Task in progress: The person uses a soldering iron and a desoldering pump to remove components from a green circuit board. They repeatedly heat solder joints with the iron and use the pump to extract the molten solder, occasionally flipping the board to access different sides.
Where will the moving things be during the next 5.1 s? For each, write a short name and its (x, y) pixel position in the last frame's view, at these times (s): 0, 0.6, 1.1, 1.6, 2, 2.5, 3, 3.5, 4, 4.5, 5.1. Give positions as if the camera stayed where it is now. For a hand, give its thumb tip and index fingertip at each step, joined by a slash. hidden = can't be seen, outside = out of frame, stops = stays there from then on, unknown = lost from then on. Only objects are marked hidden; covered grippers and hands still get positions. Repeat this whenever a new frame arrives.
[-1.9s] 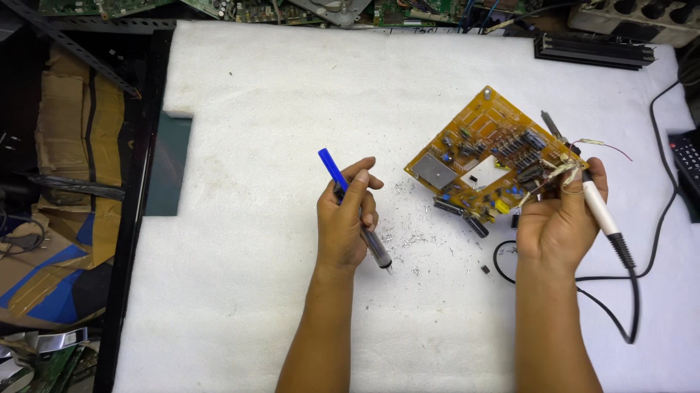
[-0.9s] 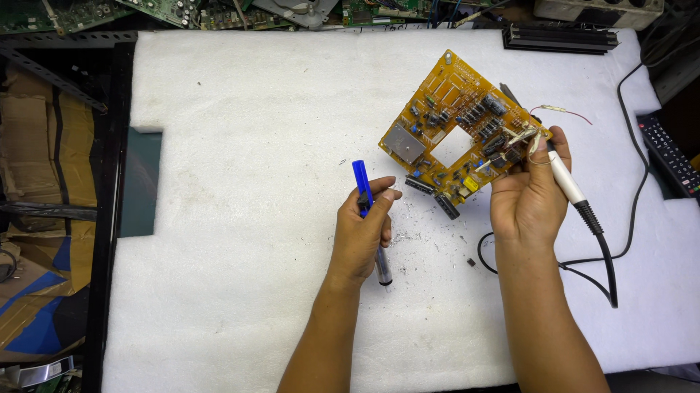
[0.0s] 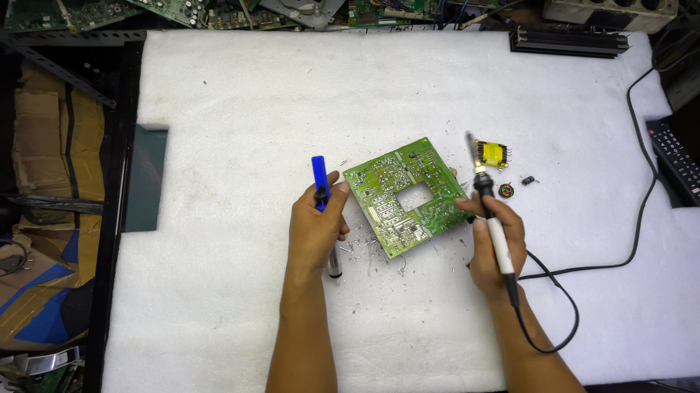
green and yellow circuit board: (407, 196) (409, 204) (392, 205) stops
blue and silver desoldering pump: (327, 217) (316, 222) (304, 209) (286, 200) (301, 197) (254, 198) (352, 188) (351, 193) (363, 195) (352, 192) (353, 192)
white-handled soldering iron: (492, 221) (484, 214) (520, 224) (503, 214) (483, 206) (529, 217) (520, 224) stops
left hand: (346, 187)/(339, 182) (338, 188)/(320, 179) (314, 175)/(310, 167) (289, 187)/(281, 165) (305, 181)/(298, 165) (238, 181)/(215, 166) (352, 177)/(334, 152) (356, 183)/(336, 158) (372, 189)/(352, 160) (361, 186)/(341, 158) (359, 186)/(339, 160)
right hand: (477, 219)/(481, 199) (476, 215)/(481, 191) (523, 221)/(506, 199) (506, 204)/(483, 201) (496, 198)/(472, 192) (519, 206)/(506, 206) (494, 212)/(487, 219) (492, 212)/(487, 219) (489, 213)/(490, 221) (483, 217)/(484, 219) (491, 214)/(488, 217)

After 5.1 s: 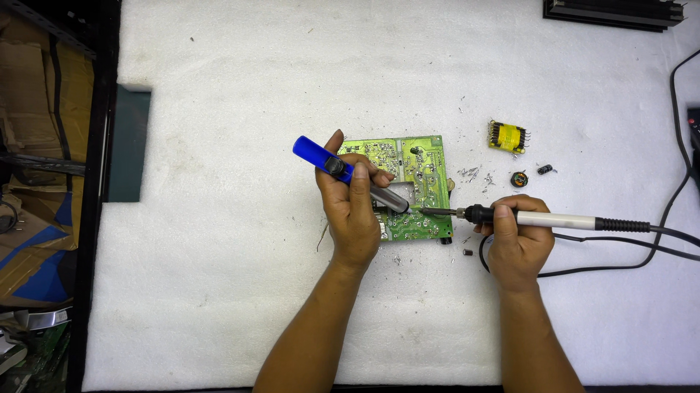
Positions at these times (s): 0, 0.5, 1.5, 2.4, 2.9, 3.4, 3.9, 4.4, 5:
blue and silver desoldering pump: (351, 176) (356, 176) (317, 175) (274, 191) (281, 179) (244, 176) (251, 186) (272, 171) (270, 168)
white-handled soldering iron: (529, 218) (526, 219) (558, 198) (535, 202) (501, 224) (520, 223) (515, 225) (537, 215) (495, 209)
left hand: (358, 169)/(338, 138) (362, 169)/(342, 138) (273, 171)/(321, 152) (231, 172)/(215, 137) (226, 165)/(250, 141) (245, 174)/(222, 133) (197, 180)/(239, 145) (240, 160)/(259, 129) (261, 150)/(268, 130)
right hand: (502, 206)/(499, 210) (495, 206)/(495, 210) (547, 191)/(542, 186) (517, 196)/(517, 185) (480, 211)/(485, 202) (499, 212)/(510, 202) (494, 213)/(499, 199) (526, 205)/(511, 201) (477, 196)/(475, 194)

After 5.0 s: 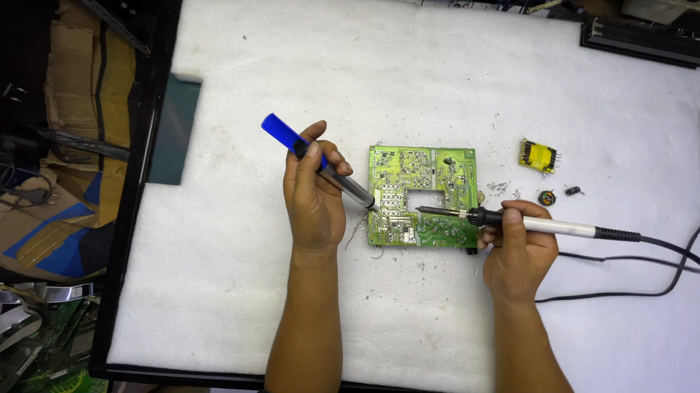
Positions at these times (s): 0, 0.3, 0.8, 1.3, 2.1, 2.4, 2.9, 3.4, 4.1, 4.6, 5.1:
blue and silver desoldering pump: (318, 163) (315, 163) (316, 166) (324, 165) (330, 166) (331, 165) (334, 166) (371, 169) (292, 172) (319, 167) (333, 164)
white-handled soldering iron: (527, 223) (508, 214) (544, 218) (504, 224) (496, 224) (495, 222) (494, 224) (531, 219) (502, 225) (497, 226) (496, 225)
left hand: (315, 145)/(319, 127) (311, 147)/(317, 129) (309, 147)/(315, 135) (307, 147)/(320, 138) (315, 148)/(328, 139) (317, 147)/(329, 138) (321, 147)/(332, 138) (387, 161)/(385, 140) (264, 151)/(270, 129) (291, 160)/(302, 135) (314, 156)/(321, 135)
right hand: (510, 209)/(507, 207) (486, 217)/(495, 206) (542, 215)/(543, 205) (481, 222)/(485, 214) (471, 221)/(478, 215) (473, 214)/(485, 215) (471, 216)/(486, 217) (516, 205)/(520, 209) (481, 218)/(488, 217) (473, 220)/(482, 217) (473, 217)/(480, 216)

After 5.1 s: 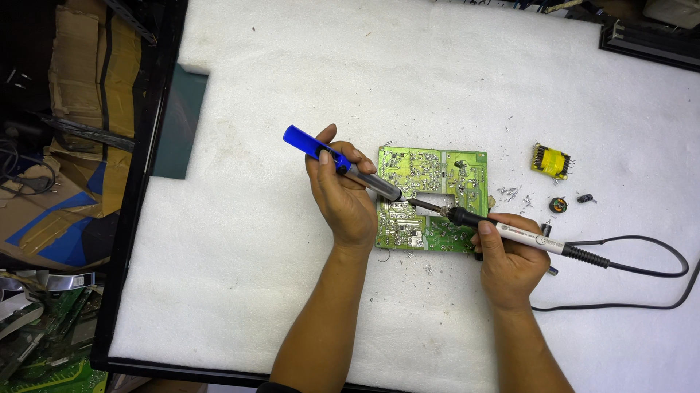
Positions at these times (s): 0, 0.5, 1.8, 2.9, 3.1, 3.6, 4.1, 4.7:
green and yellow circuit board: (432, 200) (432, 200) (432, 200) (434, 201) (436, 200) (480, 185) (454, 200) (442, 189)
blue and silver desoldering pump: (342, 164) (344, 164) (327, 167) (361, 188) (363, 188) (364, 193) (352, 183) (365, 189)
white-handled soldering iron: (506, 230) (502, 232) (556, 233) (543, 196) (550, 193) (653, 218) (617, 208) (551, 203)
left hand: (323, 155)/(331, 133) (328, 156)/(333, 133) (308, 163)/(333, 145) (397, 157)/(358, 142) (392, 163)/(358, 139) (405, 174)/(411, 169) (392, 166)/(377, 157) (392, 163)/(374, 149)
right hand: (483, 222)/(490, 221) (476, 225)/(485, 222) (541, 222)/(555, 213) (530, 204)/(544, 174) (544, 205)/(553, 170) outside/(677, 209) (652, 245)/(631, 192) (525, 218)/(556, 183)

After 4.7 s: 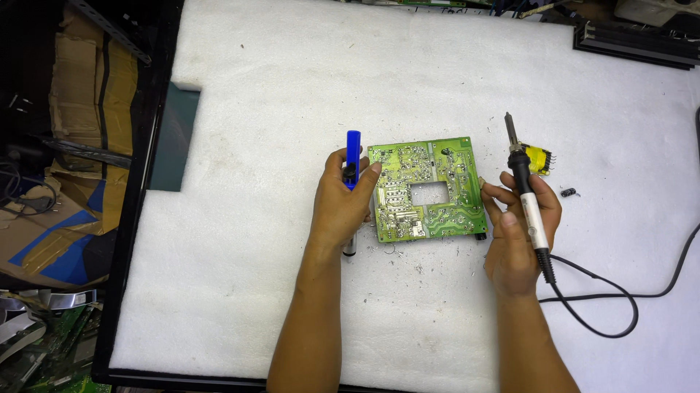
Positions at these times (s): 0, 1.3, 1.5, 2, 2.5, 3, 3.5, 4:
blue and silver desoldering pump: (351, 193) (305, 159) (315, 160) (320, 157) (327, 154) (326, 151) (334, 150) (336, 150)
white-handled soldering iron: (528, 198) (511, 224) (509, 223) (492, 217) (489, 215) (488, 214) (484, 216) (482, 218)
left hand: (375, 166)/(359, 155) (291, 148)/(280, 127) (279, 150)/(309, 130) (291, 149)/(315, 131) (307, 149)/(318, 128) (312, 147)/(318, 126) (329, 146)/(322, 126) (335, 146)/(324, 125)
right hand: (504, 213)/(532, 179) (495, 218)/(499, 210) (495, 216)/(498, 208) (475, 213)/(481, 205) (472, 210)/(476, 202) (473, 208)/(475, 202) (475, 208)/(477, 199) (470, 216)/(472, 204)

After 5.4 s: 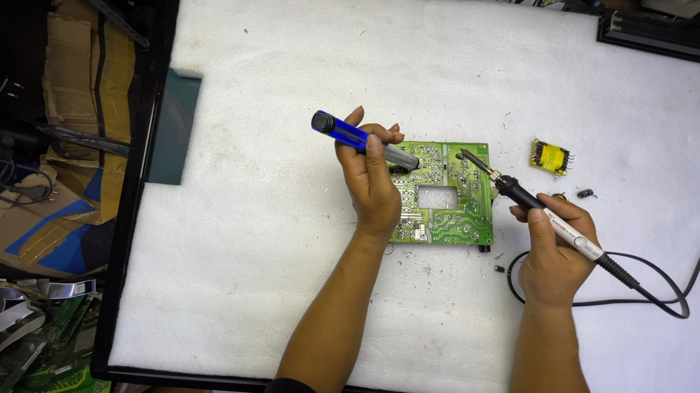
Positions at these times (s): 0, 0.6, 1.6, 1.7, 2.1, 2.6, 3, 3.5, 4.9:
blue and silver desoldering pump: (365, 142) (289, 162) (315, 152) (315, 152) (323, 144) (329, 140) (339, 138) (345, 140) (332, 137)
white-handled soldering iron: (547, 216) (526, 212) (509, 203) (510, 203) (515, 185) (508, 120) (488, 89) (483, 89) (521, 166)
left hand: (371, 141)/(361, 113) (249, 146)/(272, 121) (283, 142)/(294, 120) (284, 141)/(294, 120) (316, 135)/(306, 115) (331, 134)/(317, 113) (339, 133)/(324, 112) (341, 137)/(328, 113) (331, 135)/(318, 113)
right hand: (537, 210)/(546, 201) (508, 206)/(520, 197) (489, 200)/(495, 193) (490, 199)/(494, 193) (493, 181)/(494, 177) (478, 129)/(477, 133) (458, 108)/(458, 119) (453, 112)/(449, 117) (500, 158)/(500, 159)

